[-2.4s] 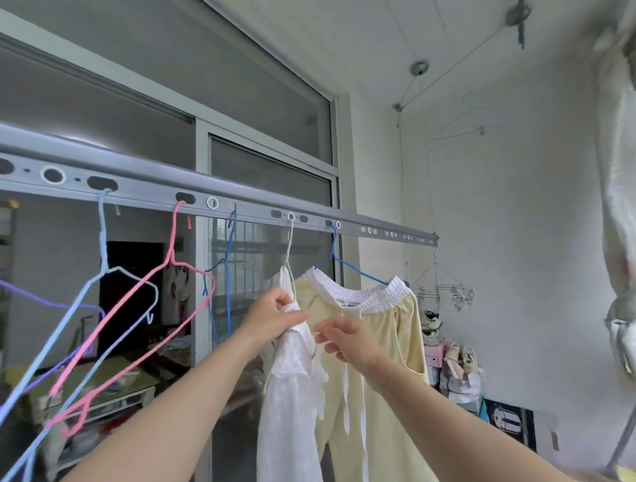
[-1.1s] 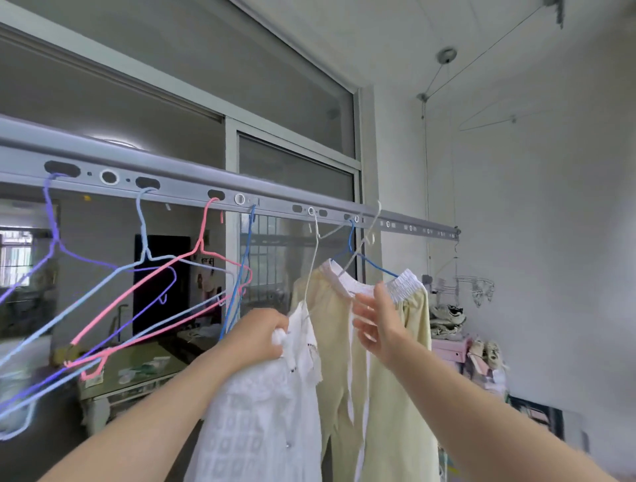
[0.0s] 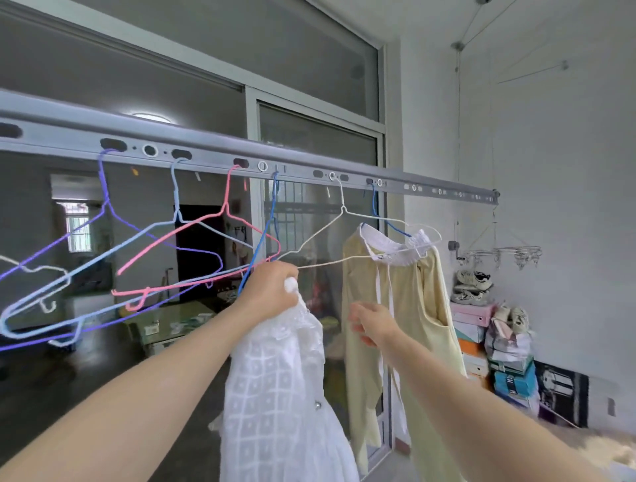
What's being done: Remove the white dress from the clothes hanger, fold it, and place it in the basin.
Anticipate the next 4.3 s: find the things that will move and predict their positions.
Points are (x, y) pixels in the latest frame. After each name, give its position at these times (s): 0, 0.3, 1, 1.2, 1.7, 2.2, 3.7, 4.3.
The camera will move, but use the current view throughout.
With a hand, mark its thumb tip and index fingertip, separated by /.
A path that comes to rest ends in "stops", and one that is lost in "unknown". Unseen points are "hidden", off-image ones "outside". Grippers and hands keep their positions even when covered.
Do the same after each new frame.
white dress: (278, 398) (274, 413) outside outside outside outside outside outside
left hand: (291, 292)/(283, 288) (311, 314)/(300, 311) (370, 337)/(356, 337) (342, 360)/(331, 361) (276, 387)/(265, 378) (264, 377)/(253, 377) (244, 402)/(237, 400) (242, 405)/(237, 402)
right hand: (353, 305)/(348, 308) (328, 327)/(327, 324) (367, 429)/(356, 399) outside/(401, 475) outside outside (343, 463)/outside (376, 435)/(385, 425)

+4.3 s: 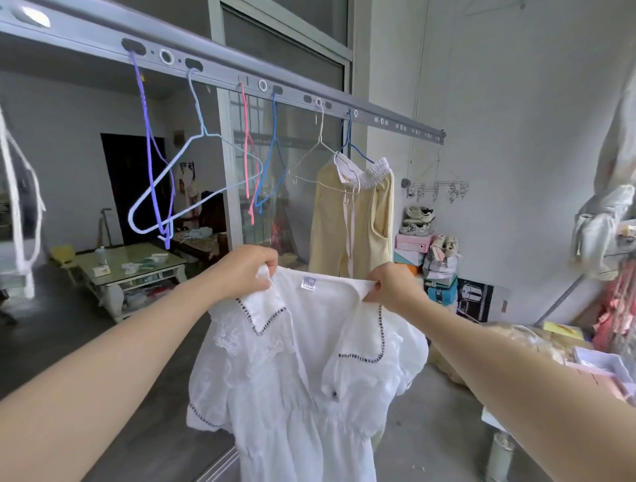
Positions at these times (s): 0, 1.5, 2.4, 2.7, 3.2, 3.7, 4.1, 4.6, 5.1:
white dress: (303, 373) (295, 355) (291, 365) (288, 364) (305, 356) (333, 334) (350, 349) (377, 365) (373, 348)
left hand: (265, 283)/(266, 277) (260, 299)/(272, 267) (272, 291)/(263, 284) (285, 274)/(285, 268) (313, 278)/(314, 261) (324, 228)/(326, 206) (297, 252)/(291, 230) (318, 301)/(331, 292) (336, 334)/(347, 327)
right hand: (367, 297)/(372, 292) (346, 295)/(351, 277) (309, 278)/(320, 271) (287, 267)/(289, 265) (307, 259)/(313, 241) (342, 364)/(331, 343) (378, 352)/(350, 339) (381, 300)/(363, 285) (378, 257)/(382, 252)

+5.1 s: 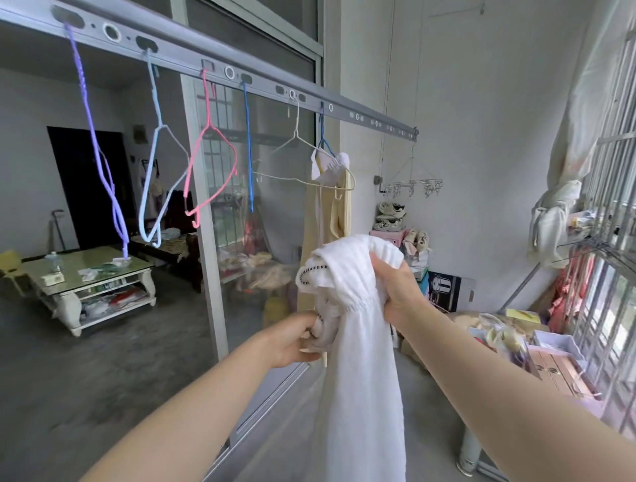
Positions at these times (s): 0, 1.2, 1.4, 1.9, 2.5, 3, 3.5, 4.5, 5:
white dress: (358, 348) (337, 383) (337, 382) (353, 411) (354, 424) (353, 415) (346, 408) (362, 410) (361, 416)
left hand: (320, 335)/(330, 327) (332, 329)/(328, 321) (328, 319)/(330, 316) (346, 363)/(320, 300) (335, 358)/(339, 346) (331, 334)/(322, 337) (322, 306)/(320, 312) (324, 350)/(327, 346) (313, 344)/(318, 343)
right hand: (360, 254)/(363, 249) (352, 340)/(348, 319) (350, 360)/(342, 342) (362, 330)/(359, 306) (379, 360)/(374, 345) (374, 351)/(372, 334) (354, 381)/(349, 373) (370, 371)/(369, 341) (374, 361)/(372, 339)

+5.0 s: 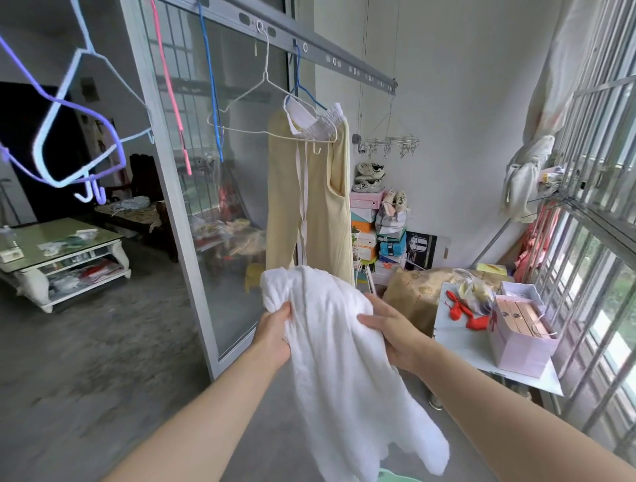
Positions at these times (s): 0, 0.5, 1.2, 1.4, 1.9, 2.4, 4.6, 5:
white dress: (343, 368) (325, 362) (333, 370) (329, 371) (331, 365) (345, 363) (327, 303) (329, 294)
left hand: (293, 303)/(298, 302) (298, 299)/(311, 303) (317, 332)/(315, 302) (314, 335)/(312, 295) (329, 350)/(289, 283) (333, 362)/(330, 332) unknown
right hand: (355, 316)/(352, 294) (343, 322)/(358, 288) (351, 331)/(357, 290) (345, 336)/(356, 315) (355, 314)/(355, 308) (369, 302)/(362, 311) (354, 300)/(339, 313) (360, 295)/(337, 294)

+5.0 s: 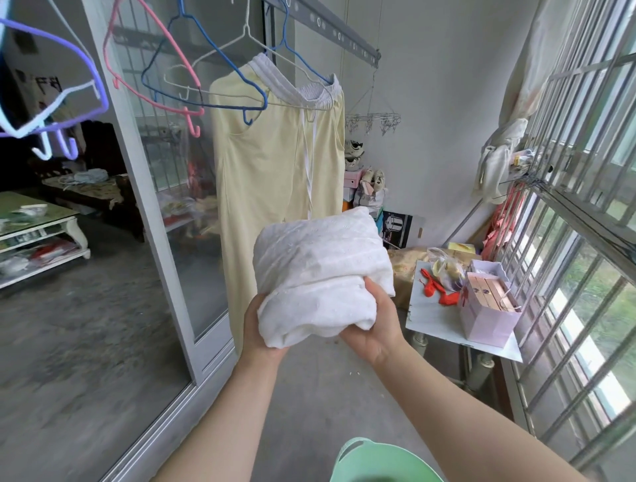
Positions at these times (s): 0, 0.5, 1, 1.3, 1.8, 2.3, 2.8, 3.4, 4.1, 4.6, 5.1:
white dress: (321, 276) (334, 312) (374, 347) (411, 373) (425, 429) outside outside outside outside stops
left hand: (268, 297)/(281, 292) (271, 286)/(303, 298) (344, 331)/(353, 335) (387, 358)/(385, 356) (413, 408)/(396, 404) outside/(371, 476) outside outside outside outside (356, 460)/(359, 459)
right hand: (355, 277)/(329, 276) (374, 317)/(369, 322) (415, 362)/(403, 359) (482, 369)/(453, 365) (476, 401)/(453, 414) outside outside outside outside/(379, 479) outside/(389, 480) outside

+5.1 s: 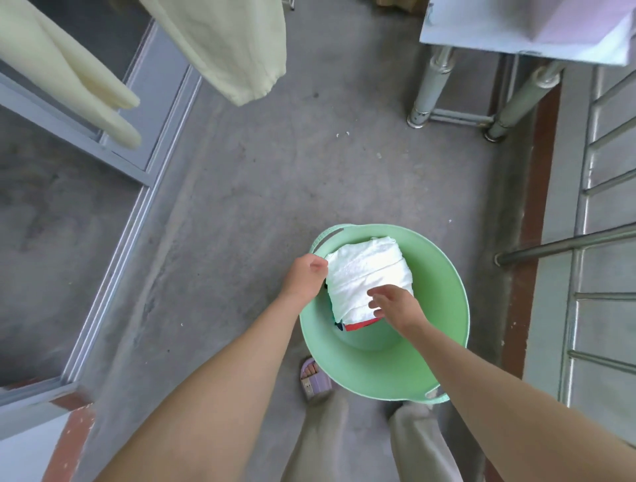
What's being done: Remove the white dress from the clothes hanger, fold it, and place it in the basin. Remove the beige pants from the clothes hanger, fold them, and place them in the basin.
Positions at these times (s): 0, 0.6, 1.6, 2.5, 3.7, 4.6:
left hand: (323, 269)/(328, 266) (242, 261)/(249, 257) unknown
right hand: (377, 296)/(368, 293) (350, 313)/(343, 309) unknown

